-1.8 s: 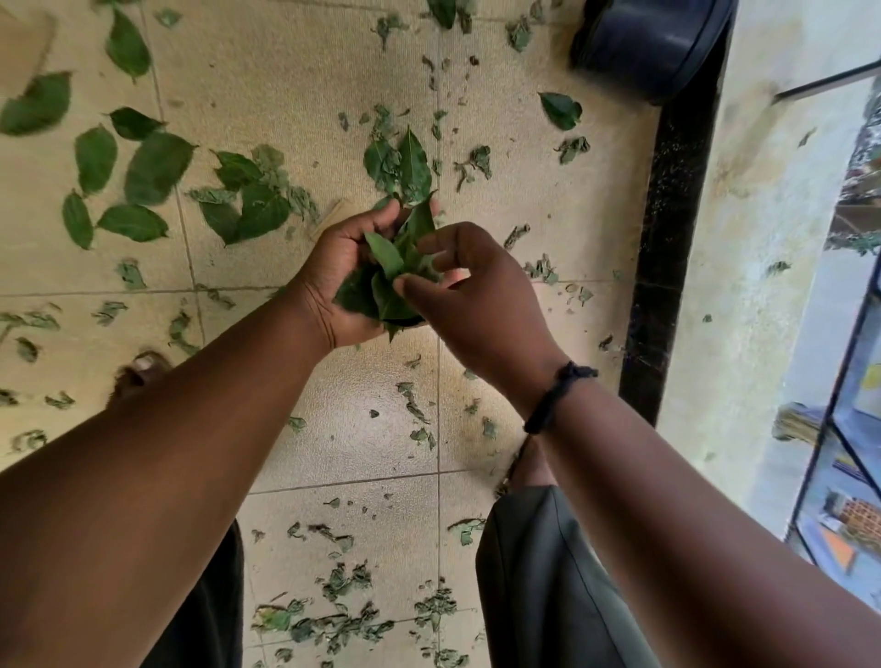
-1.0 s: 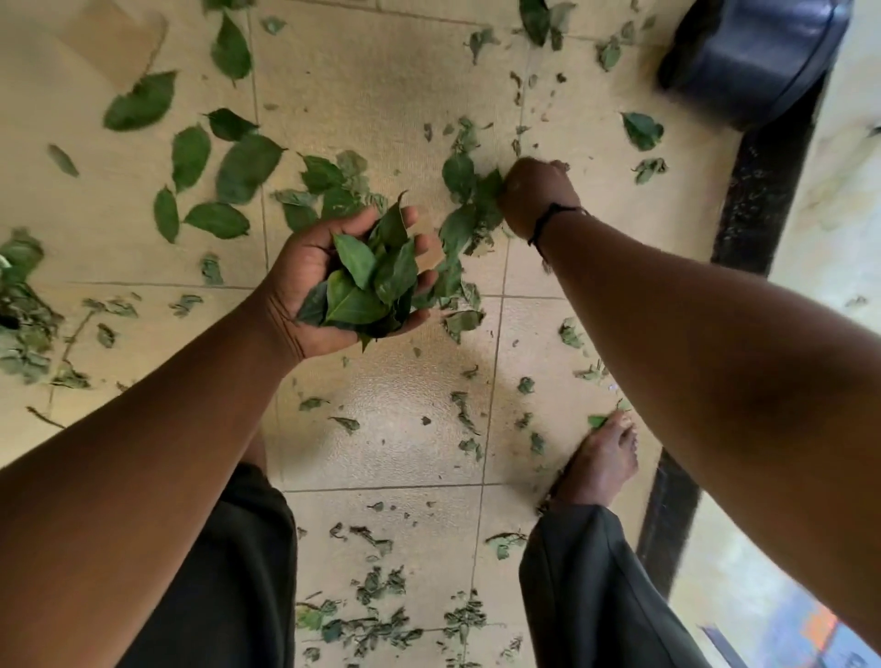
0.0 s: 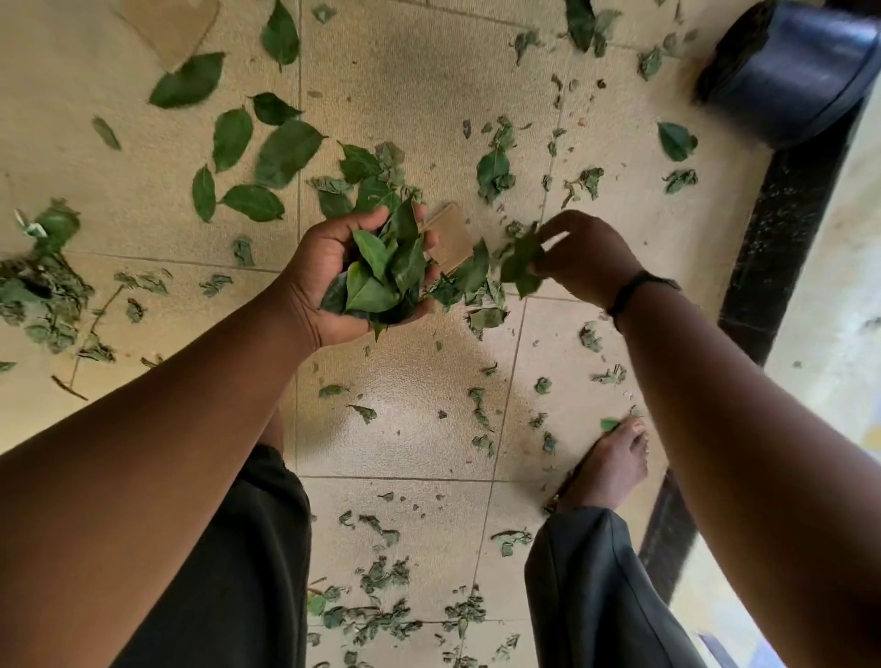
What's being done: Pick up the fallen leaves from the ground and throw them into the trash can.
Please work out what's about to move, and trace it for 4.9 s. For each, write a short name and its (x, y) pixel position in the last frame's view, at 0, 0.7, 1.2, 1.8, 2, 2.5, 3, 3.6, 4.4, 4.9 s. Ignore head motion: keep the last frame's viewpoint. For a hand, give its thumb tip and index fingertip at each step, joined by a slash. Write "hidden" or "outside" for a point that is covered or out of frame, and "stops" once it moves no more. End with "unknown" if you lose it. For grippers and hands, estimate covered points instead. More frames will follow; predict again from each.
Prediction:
bunch of green leaves: (380, 269) (402, 253) (353, 240) (405, 288) (428, 294) (381, 241) (363, 257) (479, 209) hidden hidden
large pointed green leaf: (522, 260) (420, 244) (355, 226) (430, 288) (424, 277) (409, 248) (360, 264) hidden hidden hidden
oval green leaf: (472, 269) (472, 269) (460, 278) (519, 309) (439, 316) (373, 271) (320, 294) hidden hidden hidden
dark green leaf: (446, 291) (446, 291) (446, 291) (446, 291) (452, 284) (461, 273) (470, 291) hidden hidden hidden
left hand: (389, 214)/(426, 213) (406, 199)/(446, 197) (346, 182)/(395, 183) (417, 259)/(458, 255) (467, 269)/(509, 280) (392, 214)/(447, 213) (339, 232)/(393, 227) unknown
right hand: (533, 258)/(537, 242) (507, 182)/(513, 212) (459, 288)/(472, 279) (483, 342)/(489, 328) (473, 290)/(507, 293) (447, 282)/(472, 279) (480, 299)/(475, 296) unknown

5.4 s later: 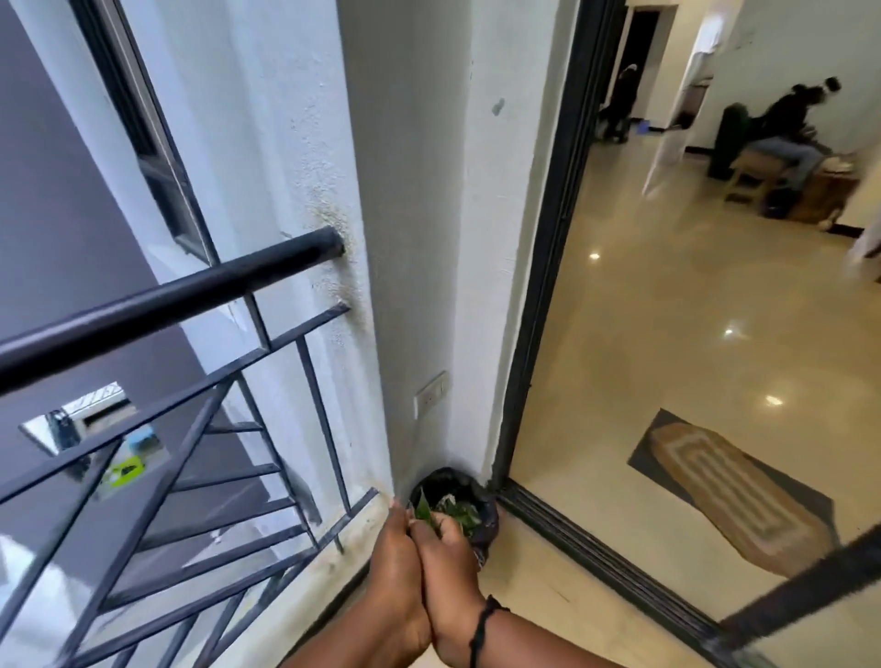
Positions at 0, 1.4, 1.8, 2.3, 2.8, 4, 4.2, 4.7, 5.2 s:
bunch of green leaves: (424, 514) (450, 519) (450, 519) (450, 519) (450, 519) hidden hidden hidden hidden
left hand: (407, 502)/(441, 510) (491, 506)/(467, 512) (464, 602)/(447, 554) outside/(461, 648) outside unknown
right hand: (409, 528)/(403, 529) (496, 493)/(495, 515) (494, 604)/(503, 570) outside outside unknown

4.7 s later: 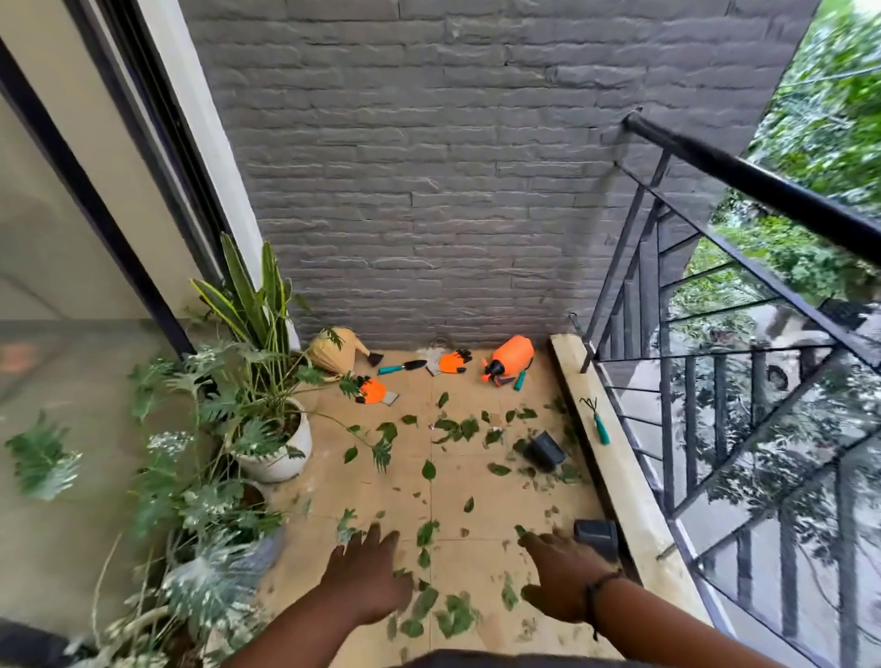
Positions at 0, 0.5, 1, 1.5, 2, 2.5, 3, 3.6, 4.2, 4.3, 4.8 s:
left hand: (414, 573)/(395, 525) (408, 521)/(385, 489) (359, 426)/(348, 408) (366, 376)/(357, 364) (409, 359)/(395, 359) (402, 347)/(400, 350) (365, 404)/(358, 408) (353, 441)/(349, 446) (351, 454)/(338, 454) (351, 453)/(338, 454) (361, 444)/(350, 444)
right hand: (519, 585)/(521, 535) (508, 489)/(507, 458) (460, 434)/(470, 411) (454, 384)/(464, 371) (479, 360)/(482, 356) (443, 406)/(447, 400) (418, 445)/(420, 443) (400, 428)/(403, 430) (388, 420)/(397, 420) (389, 424)/(397, 425) (382, 425)/(383, 425)

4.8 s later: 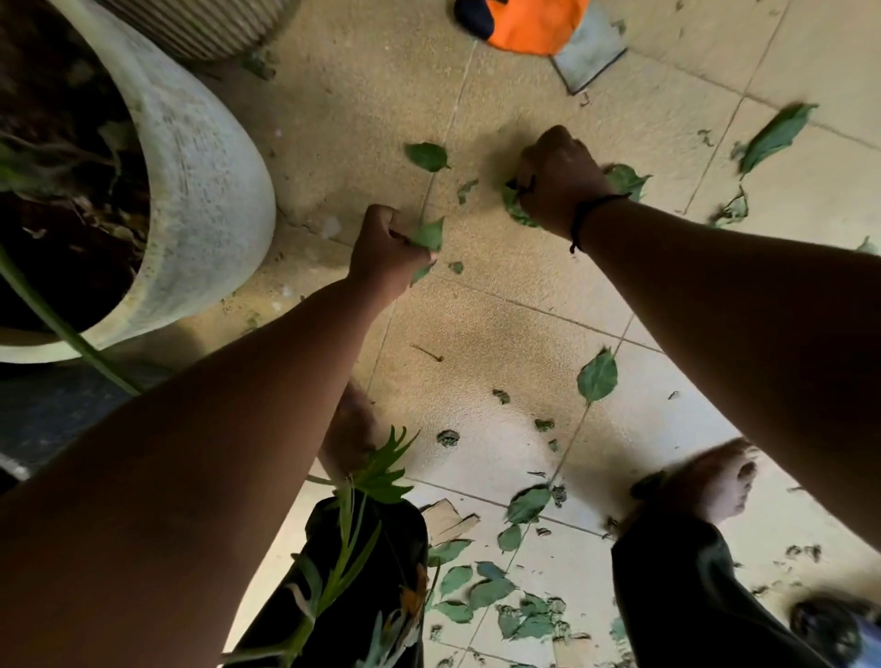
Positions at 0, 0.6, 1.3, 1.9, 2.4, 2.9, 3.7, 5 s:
bunch of green leaves: (427, 237) (459, 252) (396, 227) (375, 251) (503, 260) (565, 263) (693, 287) (679, 315)
pair of green leaves: (518, 201) (473, 247) (391, 226) hidden hidden hidden hidden hidden
small green leaf: (427, 156) (427, 156) (427, 156) (448, 173) (514, 278) hidden hidden hidden
crumpled round green leaf: (624, 180) (624, 180) (624, 180) (624, 180) (614, 182) (635, 212) (674, 266) hidden
long narrow green leaf: (775, 136) (775, 136) (775, 136) (775, 136) (775, 136) (775, 136) (745, 159) (652, 309)
left hand: (442, 256)/(408, 231) (444, 252)/(471, 232) (386, 178)/(425, 173) (350, 214)/(386, 199) (491, 214)/(538, 212) (559, 215)/(600, 224) (713, 239)/(743, 254) (702, 268)/(740, 279)
right hand: (525, 187)/(526, 176) (476, 246)/(472, 239) (448, 114)/(458, 128) (435, 187)/(457, 178) (628, 195)/(623, 165) (643, 219)/(644, 219) (762, 174)/(761, 140) (751, 325)/(753, 316)

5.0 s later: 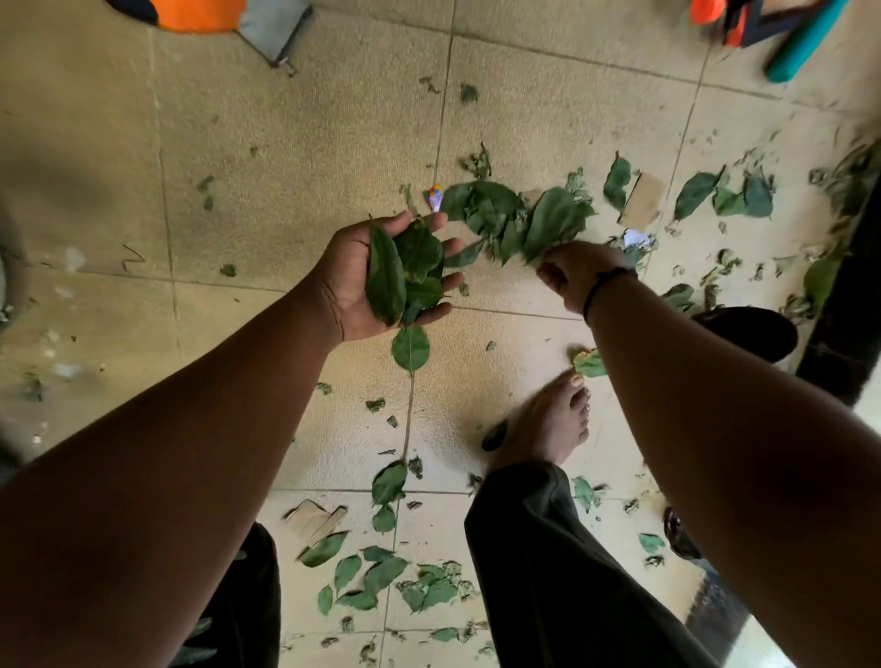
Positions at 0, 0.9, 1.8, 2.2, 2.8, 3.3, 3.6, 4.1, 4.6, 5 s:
bunch of green leaves: (405, 273) (408, 281) (405, 271) (364, 286) (359, 271) (344, 277) (351, 285) (346, 263) (328, 278) (337, 271)
large broad green leaf: (553, 220) (547, 235) (403, 277) (361, 291) hidden hidden hidden hidden hidden hidden
wide green leaf: (485, 205) (485, 205) (485, 205) (473, 191) (353, 255) (337, 264) (338, 270) (331, 243) (311, 256) (310, 245)
slim green leaf: (512, 240) (512, 240) (512, 240) (512, 240) (512, 240) (520, 224) (520, 245) hidden hidden hidden
curled green leaf: (465, 255) (465, 255) (465, 255) (465, 255) (465, 255) (465, 255) (465, 255) (451, 274) (453, 283) (367, 265)
left hand: (413, 221)/(449, 224) (411, 234)/(450, 239) (402, 206)/(448, 213) (355, 223)/(401, 231) (344, 214)/(392, 212) (340, 214)/(398, 216) (346, 221)/(402, 223) (336, 203)/(388, 208) (313, 220)/(360, 223) (324, 209)/(379, 214)
right hand: (540, 260)/(547, 250) (537, 255)/(562, 197) (489, 180)/(505, 208) (479, 195)/(515, 189) (356, 287)/(389, 304) (502, 233)/(543, 229) (519, 234)/(528, 245) (459, 280)/(457, 275) (445, 278)/(458, 276) (363, 276)/(380, 277)

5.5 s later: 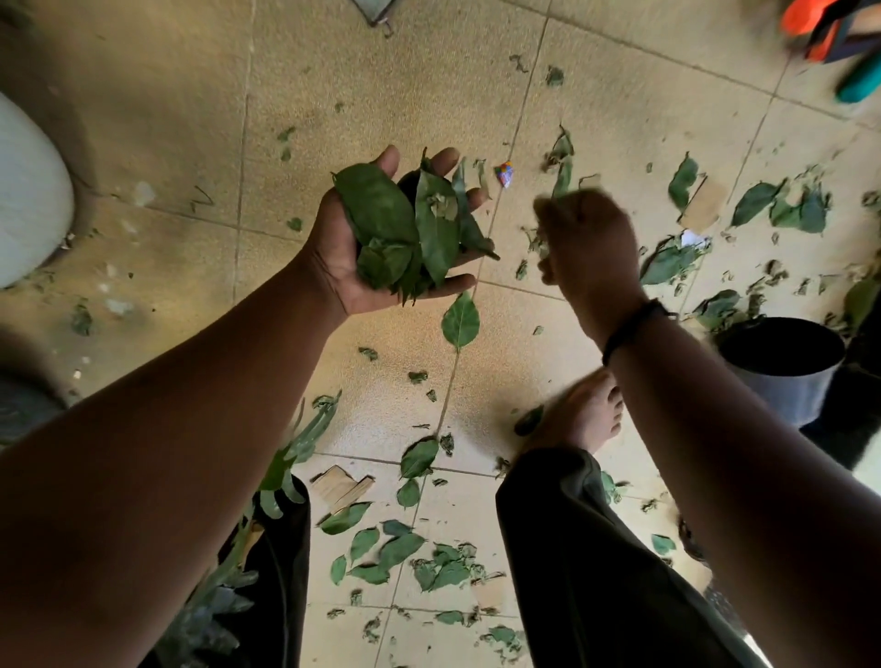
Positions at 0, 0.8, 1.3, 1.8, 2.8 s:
bunch of green leaves: (406, 227) (404, 216) (438, 226) (543, 212) (580, 222)
wide green leaf: (374, 204) (380, 194) (417, 202) (512, 194) (543, 195)
curled green leaf: (436, 220) (447, 211) (491, 221) hidden hidden
teardrop-shaped green leaf: (461, 321) (430, 345) (549, 249) (655, 192) (605, 209)
left hand: (403, 160)/(463, 165) (397, 155)/(447, 164) (430, 163)/(487, 175) (560, 146)/(637, 166) (584, 153)/(646, 172)
right hand: (531, 195)/(539, 231) (439, 345)/(456, 304) (538, 254)/(549, 255) (634, 201)/(638, 191) (657, 282)/(672, 294)

